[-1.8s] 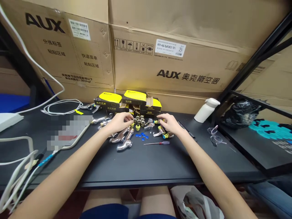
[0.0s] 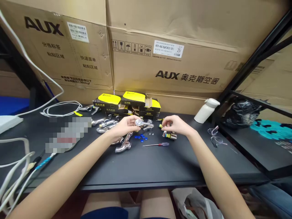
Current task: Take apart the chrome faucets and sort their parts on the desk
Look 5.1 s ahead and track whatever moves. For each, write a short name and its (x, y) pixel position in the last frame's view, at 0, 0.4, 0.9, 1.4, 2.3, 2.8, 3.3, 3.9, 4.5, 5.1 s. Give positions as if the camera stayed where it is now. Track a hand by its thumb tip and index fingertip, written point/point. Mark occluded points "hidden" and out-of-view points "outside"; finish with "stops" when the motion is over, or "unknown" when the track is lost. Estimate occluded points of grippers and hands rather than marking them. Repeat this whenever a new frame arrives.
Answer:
red-handled screwdriver: (158, 145) (158, 143) (158, 127) (156, 128) (152, 130) stops
chrome faucet lever handle: (141, 123) (143, 126) (143, 127) (142, 126) (140, 126) (139, 125) (139, 127) (140, 127) (139, 126) (141, 131)
left hand: (142, 129)/(142, 122) (143, 133)/(145, 126) (144, 134)/(146, 126) (143, 132)/(145, 126) (143, 133)/(146, 125) (143, 132)/(145, 124) (143, 134)/(146, 126) (143, 134)/(146, 125) (144, 132)/(142, 126) (144, 126)/(143, 129)
right hand: (163, 130)/(163, 128) (165, 148)/(165, 147) (158, 128)/(159, 131) (157, 129)/(159, 132) (153, 130)/(149, 135) (153, 131)/(149, 134) (153, 130)/(149, 135) (153, 130)/(152, 137) (153, 130)/(153, 137) (152, 130)/(149, 136)

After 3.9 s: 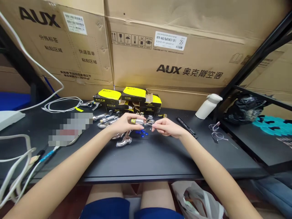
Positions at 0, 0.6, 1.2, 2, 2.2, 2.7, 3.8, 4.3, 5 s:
red-handled screwdriver: (152, 125) (152, 125) (151, 125) (149, 126) (149, 128) (151, 127) (152, 125) (152, 125) (153, 139)
left hand: (144, 129)/(146, 121) (144, 127)/(143, 121) (144, 121)/(143, 124) (141, 118)/(139, 121) (142, 118)/(140, 120) (143, 119)/(141, 121) (147, 130)/(148, 124) (147, 126)/(146, 128) (145, 124)/(146, 125)
right hand: (153, 125)/(153, 132) (154, 125)/(153, 132) (153, 125)/(150, 131) (151, 128)/(150, 131) (149, 127)/(149, 133) (151, 128)/(153, 131) (152, 127)/(152, 129) (152, 127)/(152, 129) (153, 141)/(153, 141)

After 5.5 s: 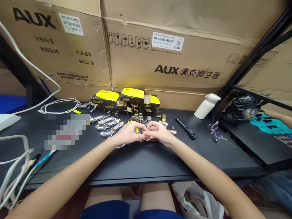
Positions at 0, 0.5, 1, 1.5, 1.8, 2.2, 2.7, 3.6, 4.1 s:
chrome faucet lever handle: hidden hidden (134, 138) (135, 125) (136, 123) (136, 122) (146, 122) (159, 114) (157, 119)
yellow and brass valve cartridge: (137, 130) (136, 129) (137, 127) (131, 120) (133, 120) (136, 119) (140, 118) (127, 112) (127, 119)
left hand: (147, 136)/(148, 137) (149, 136)/(149, 132) (150, 130)/(150, 125) (133, 124)/(138, 116) (134, 121)/(137, 116) (133, 121)/(136, 115) (145, 122)/(147, 116) (131, 116)/(127, 111) (128, 122)/(131, 117)
right hand: (144, 133)/(148, 131) (146, 134)/(145, 132) (148, 129)/(147, 129) (154, 125)/(153, 126) (153, 127)/(152, 129) (153, 130)/(150, 131) (149, 125)/(148, 121) (158, 116)/(158, 111) (157, 121)/(156, 120)

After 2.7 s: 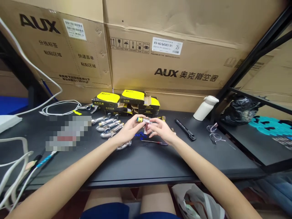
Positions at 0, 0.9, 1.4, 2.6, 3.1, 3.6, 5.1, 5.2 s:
red-handled screwdriver: (156, 142) (156, 142) (156, 142) (156, 142) (156, 142) (157, 144) (160, 128) (160, 130)
chrome faucet lever handle: (146, 123) (159, 116) (157, 121) (154, 121) stops
yellow and brass valve cartridge: (140, 120) (128, 113) (127, 121) (130, 123) hidden hidden hidden hidden
chrome faucet lever handle: hidden hidden hidden (164, 126) (151, 131) (142, 122) (147, 127) (147, 127)
yellow and brass valve cartridge: hidden hidden hidden (162, 121) (144, 130) (135, 120) (138, 126) (138, 126)
left hand: (146, 123)/(148, 117) (132, 117)/(128, 113) (129, 123)/(131, 118) (131, 120)/(130, 119) (148, 134)/(152, 124) (139, 124)/(142, 118) (145, 130)/(146, 125) (146, 131)/(147, 126)
right hand: (149, 126)/(148, 122) (158, 118)/(158, 113) (157, 122)/(156, 122) (162, 123)/(164, 124) (147, 131)/(150, 125) (160, 149)/(163, 147) (160, 130)/(159, 134) (161, 132)/(159, 136)

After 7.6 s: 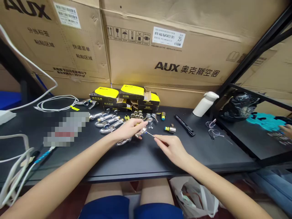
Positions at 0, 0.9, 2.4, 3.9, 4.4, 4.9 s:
red-handled screwdriver: (156, 139) (157, 137) (160, 138) (163, 140) stops
chrome faucet lever handle: (141, 132) (141, 134) (136, 122) (142, 114) (153, 123) (163, 116)
yellow and brass valve cartridge: hidden hidden hidden (136, 114) (144, 121) (129, 107)
left hand: (149, 123)/(145, 131) (147, 123)/(148, 125) (140, 113)/(140, 115) (140, 115)/(143, 109) (146, 122)/(150, 119) (133, 109)/(130, 105)
right hand: (157, 139)/(153, 140) (156, 137)/(155, 140) (160, 138)/(160, 140) (155, 127)/(154, 127) (154, 122)/(152, 118) (163, 115)/(164, 112)

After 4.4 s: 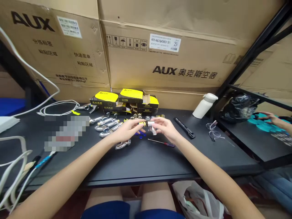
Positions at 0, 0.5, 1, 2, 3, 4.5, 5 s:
red-handled screwdriver: (163, 143) (163, 143) (163, 143) (163, 143) (163, 143) (155, 128) (153, 128)
chrome faucet lever handle: (152, 126) (162, 118) (160, 122) hidden hidden hidden hidden
yellow and brass valve cartridge: (143, 123) (128, 110) (125, 113) (124, 117) hidden hidden hidden
chrome faucet handle with yellow cartridge: hidden hidden hidden (159, 123) (154, 117) (140, 123) (136, 124)
left hand: (145, 125)/(149, 121) (132, 112)/(130, 108) (127, 114)/(123, 112) (125, 118)/(127, 116) (142, 120)/(141, 116) (143, 126)/(143, 121) (139, 125)/(143, 121)
right hand: (153, 125)/(151, 121) (162, 117)/(163, 115) (160, 123)/(158, 123) (161, 122)/(158, 125) (155, 124)/(155, 115) (154, 129)/(155, 132) (152, 130)/(153, 132)

